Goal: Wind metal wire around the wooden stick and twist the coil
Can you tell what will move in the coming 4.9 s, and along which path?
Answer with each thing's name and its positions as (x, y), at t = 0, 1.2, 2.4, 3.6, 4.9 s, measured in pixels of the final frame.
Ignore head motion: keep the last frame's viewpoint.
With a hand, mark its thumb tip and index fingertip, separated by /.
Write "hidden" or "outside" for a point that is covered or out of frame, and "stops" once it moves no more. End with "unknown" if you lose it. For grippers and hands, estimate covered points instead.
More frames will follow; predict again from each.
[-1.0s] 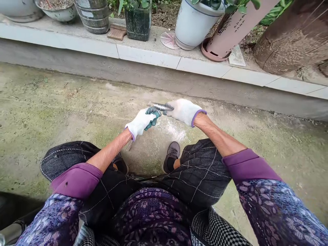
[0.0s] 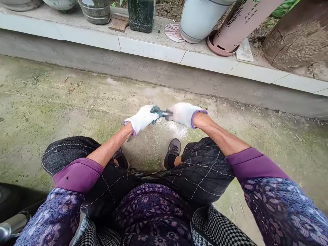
wooden stick with wire coil: (166, 113) (168, 104) (166, 116) hidden (167, 115)
right hand: (166, 119)/(169, 118) (167, 113)/(171, 111) (168, 119)/(171, 118) unknown

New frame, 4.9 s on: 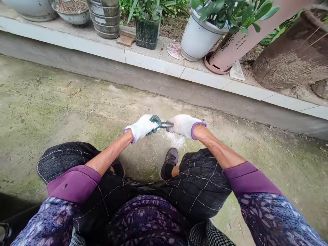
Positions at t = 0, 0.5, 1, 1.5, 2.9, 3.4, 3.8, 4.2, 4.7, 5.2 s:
wooden stick with wire coil: (167, 125) (166, 109) (166, 127) (164, 120) (168, 111) (165, 120) (166, 117) (168, 113) (163, 136) (167, 120)
left hand: (160, 127)/(160, 127) (160, 124)/(162, 123) (155, 127)/(159, 125) (157, 122)/(158, 121) (162, 125)/(162, 124) (157, 121)/(157, 121) (158, 124)/(159, 125) (162, 125)/(162, 123) (158, 131)/(161, 130) (162, 125)/(163, 125)
right hand: (168, 129)/(171, 128) (166, 116)/(168, 116) (168, 136)/(167, 135) (160, 125)/(163, 124) (166, 117)/(169, 115) (164, 128)/(164, 127) unknown

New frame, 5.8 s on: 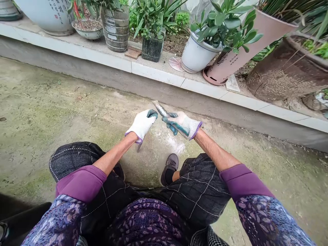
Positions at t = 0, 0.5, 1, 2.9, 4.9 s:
wooden stick with wire coil: (167, 117) (157, 114) (176, 98) (148, 115) hidden
thin rod with wire supply: (139, 146) (139, 146) (161, 136) (166, 136) (166, 136)
left hand: (157, 118)/(158, 119) (165, 110)/(161, 108) (189, 99)/(183, 96) (154, 125)/(154, 120) unknown
right hand: (162, 121)/(164, 122) (170, 111)/(166, 107) (157, 135)/(156, 129) (160, 124)/(158, 127) (157, 127)/(156, 130)

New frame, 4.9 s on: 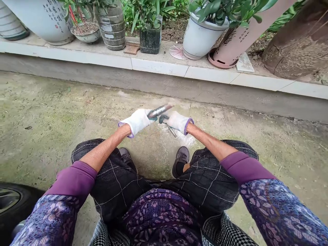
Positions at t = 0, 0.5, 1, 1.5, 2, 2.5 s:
wooden stick with wire coil: hidden (154, 121) (154, 112) (150, 102) (154, 105) (150, 110)

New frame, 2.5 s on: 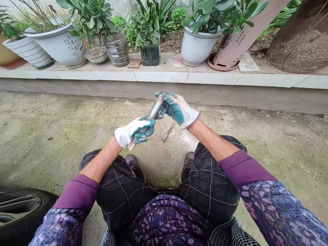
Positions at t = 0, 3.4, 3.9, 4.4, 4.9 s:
wooden stick with wire coil: (151, 118) (152, 123) (161, 131) (152, 120) (157, 125)
left hand: (155, 123)/(160, 123) (152, 131)/(151, 131) (157, 138)/(158, 137) (150, 126)/(150, 125) (165, 135)/(164, 136)

